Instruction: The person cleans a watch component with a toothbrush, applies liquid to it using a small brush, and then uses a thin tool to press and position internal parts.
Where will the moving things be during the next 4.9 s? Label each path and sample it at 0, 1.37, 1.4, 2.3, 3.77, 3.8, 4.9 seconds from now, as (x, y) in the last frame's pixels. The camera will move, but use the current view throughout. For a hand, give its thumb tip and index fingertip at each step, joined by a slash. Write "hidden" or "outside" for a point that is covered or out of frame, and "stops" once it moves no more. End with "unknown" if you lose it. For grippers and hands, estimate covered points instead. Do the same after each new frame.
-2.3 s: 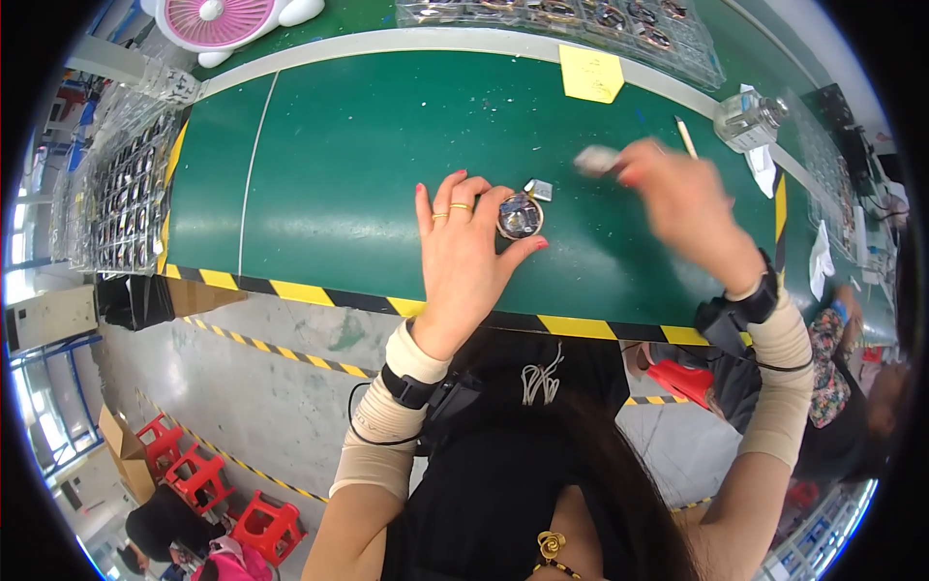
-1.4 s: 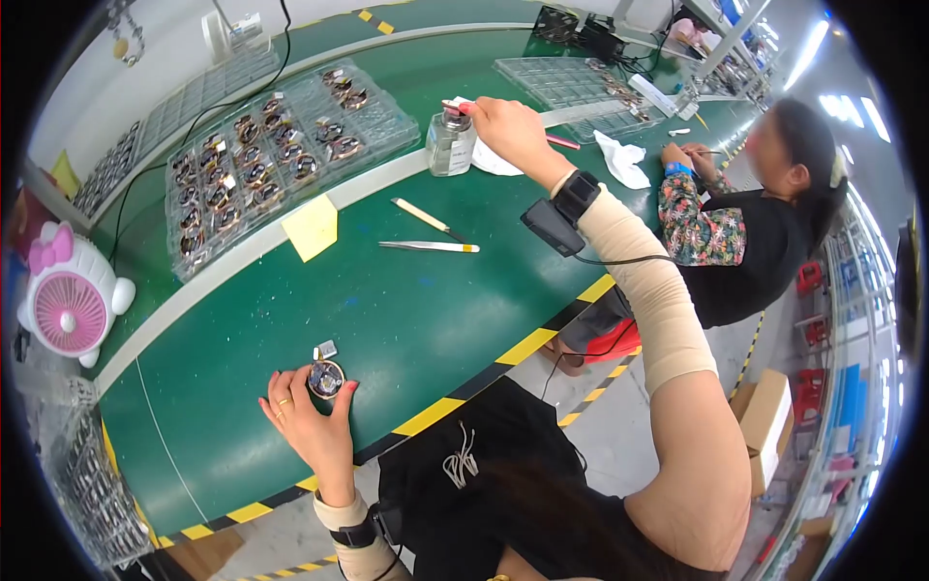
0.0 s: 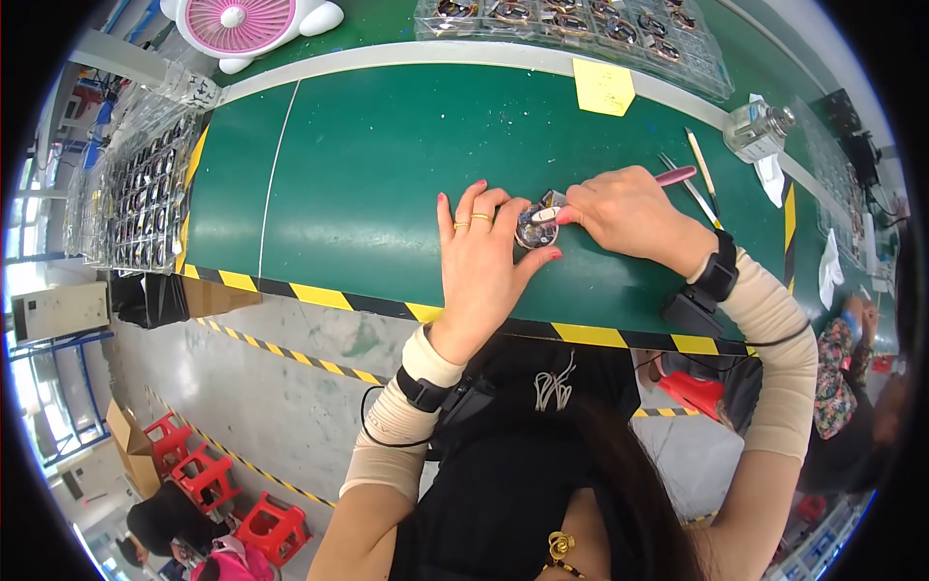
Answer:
pink toothbrush: (615, 195) (750, 238) stops
thin wooden stick tool with black end: (703, 168) (697, 155) (697, 155) (611, 250) (608, 271) stops
right hand: (564, 234)/(584, 228) (701, 164)/(702, 153) (700, 159)/(701, 148) (576, 254)/(569, 240) (575, 261)/(574, 251) stops

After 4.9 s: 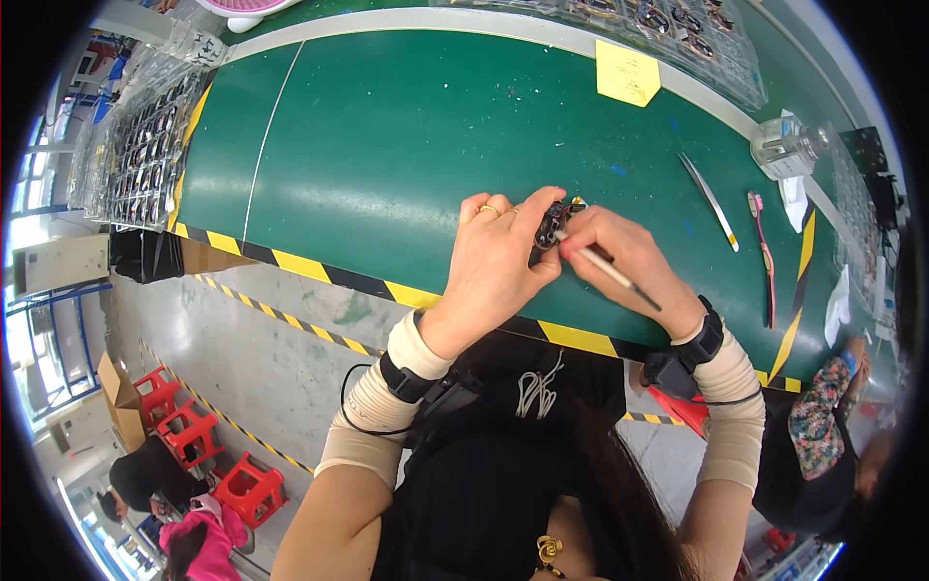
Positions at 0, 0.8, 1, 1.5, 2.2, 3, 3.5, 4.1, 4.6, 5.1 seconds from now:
thin wooden stick tool with black end: (610, 270) (611, 274) (611, 266) (612, 265) (618, 249) (612, 256) (612, 258) (617, 247) (612, 257) (609, 261)

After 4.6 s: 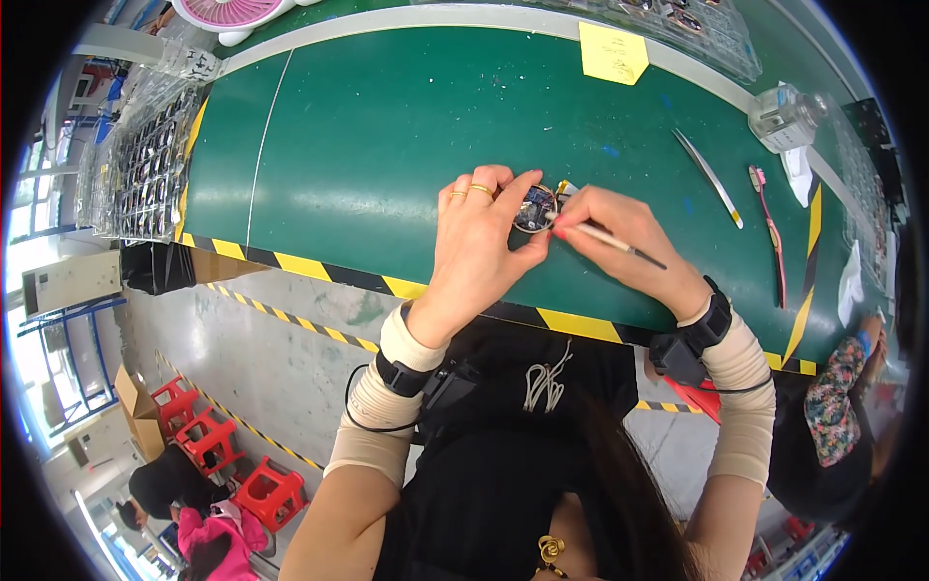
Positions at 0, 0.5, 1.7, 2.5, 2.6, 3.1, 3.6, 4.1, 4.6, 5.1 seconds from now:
thin wooden stick tool with black end: (610, 240) (607, 244) (611, 237) (612, 221) (614, 218) (612, 222) (608, 229) stops

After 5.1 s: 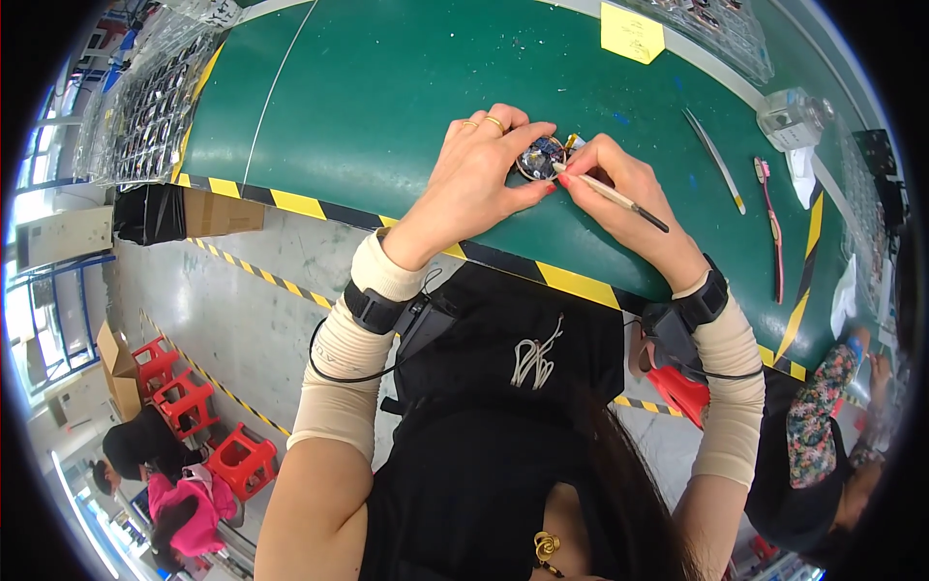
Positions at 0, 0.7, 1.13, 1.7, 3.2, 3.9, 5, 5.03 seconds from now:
round watch case with attached battery: (541, 158) (541, 159) (541, 159) hidden (540, 185) (549, 191) stops
thin wooden stick tool with black end: (611, 195) (614, 193) (614, 195) (612, 196) (623, 194) (618, 206) (610, 227) (610, 227)
right hand: (566, 186)/(574, 180) (572, 178)/(580, 172) (572, 177)/(580, 171) (570, 181)/(579, 173) (571, 178)/(582, 177) (566, 182)/(579, 183) (559, 203)/(574, 197) (559, 205)/(572, 199)

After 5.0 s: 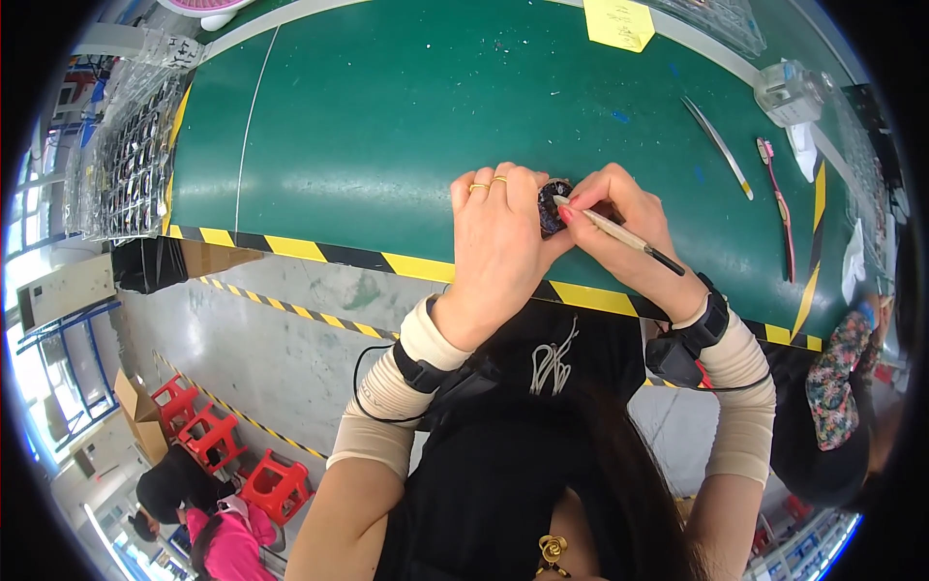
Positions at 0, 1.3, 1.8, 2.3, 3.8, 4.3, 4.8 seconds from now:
thin wooden stick tool with black end: (620, 234) (624, 225) (623, 221) (609, 218) (610, 223) (616, 218) (616, 207)
left hand: (563, 215)/(540, 180) (565, 219)/(542, 181) (565, 218)/(539, 182) (557, 221)/(536, 176) (560, 217)/(537, 181) (560, 224)/(540, 178) (548, 239)/(549, 175)
right hand: (564, 217)/(578, 208) (568, 208)/(583, 201) (567, 203)/(581, 199) (555, 204)/(568, 200) (561, 206)/(577, 202) (565, 198)/(580, 198) (563, 197)/(577, 193)

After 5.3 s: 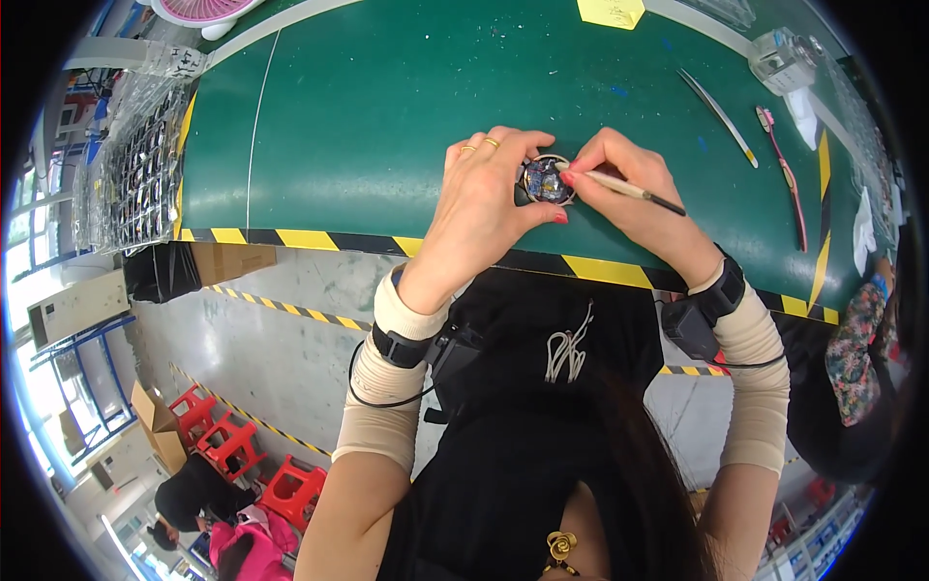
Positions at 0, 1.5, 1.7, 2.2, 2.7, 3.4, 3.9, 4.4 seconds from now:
left hand: (556, 217)/(550, 138) (564, 185)/(526, 156) stops

